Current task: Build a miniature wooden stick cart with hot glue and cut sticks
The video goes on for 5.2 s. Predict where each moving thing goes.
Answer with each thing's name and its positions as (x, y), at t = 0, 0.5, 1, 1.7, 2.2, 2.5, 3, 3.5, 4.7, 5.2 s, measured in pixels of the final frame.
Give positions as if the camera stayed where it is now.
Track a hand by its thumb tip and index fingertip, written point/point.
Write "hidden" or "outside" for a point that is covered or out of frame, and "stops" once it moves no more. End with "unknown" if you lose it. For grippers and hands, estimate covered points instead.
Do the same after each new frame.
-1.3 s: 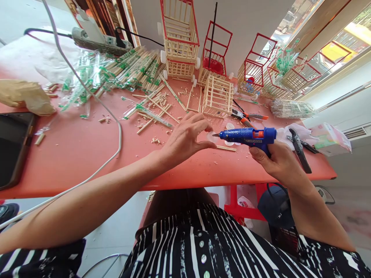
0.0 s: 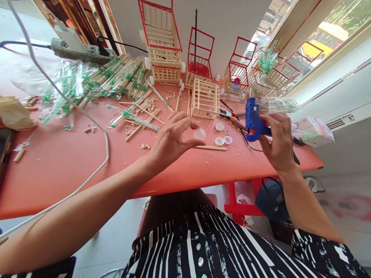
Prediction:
translucent white bottle cap: (199, 134) (193, 123) (190, 121) (176, 106) (190, 121) (192, 128) (202, 138) (202, 138) (208, 146) (201, 135)
thin wooden stick: (211, 147) (211, 147) (211, 147) (200, 143) (221, 94) (224, 95) (218, 92) (215, 83) (207, 82) (225, 86)
left hand: (202, 139)/(196, 132) (199, 129)/(188, 121) (199, 126)/(186, 119) (187, 110)/(173, 103) (194, 127)/(186, 120) (197, 132)/(190, 125) (206, 144)/(200, 136) (205, 144)/(198, 136) (213, 154)/(206, 144) (207, 141)/(198, 133)
right hand: (257, 133)/(257, 115) (252, 126)/(251, 118) (228, 137)/(223, 136) (218, 139)/(217, 146) (215, 97)/(217, 101) (216, 103)/(217, 109) (217, 96)/(216, 100) (208, 98)/(210, 99) (217, 88)/(225, 95) (217, 110)/(219, 114)

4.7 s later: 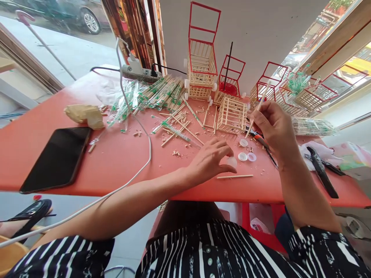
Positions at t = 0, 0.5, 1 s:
translucent white bottle cap: (231, 162) (226, 150) (227, 148)
thin wooden stick: (255, 117) (261, 130) (258, 134)
left hand: (236, 171)/(230, 159) (232, 157)/(224, 149) (235, 155)/(225, 147)
right hand: (249, 112)/(255, 117) (248, 131)/(249, 135) (246, 137)/(244, 140)

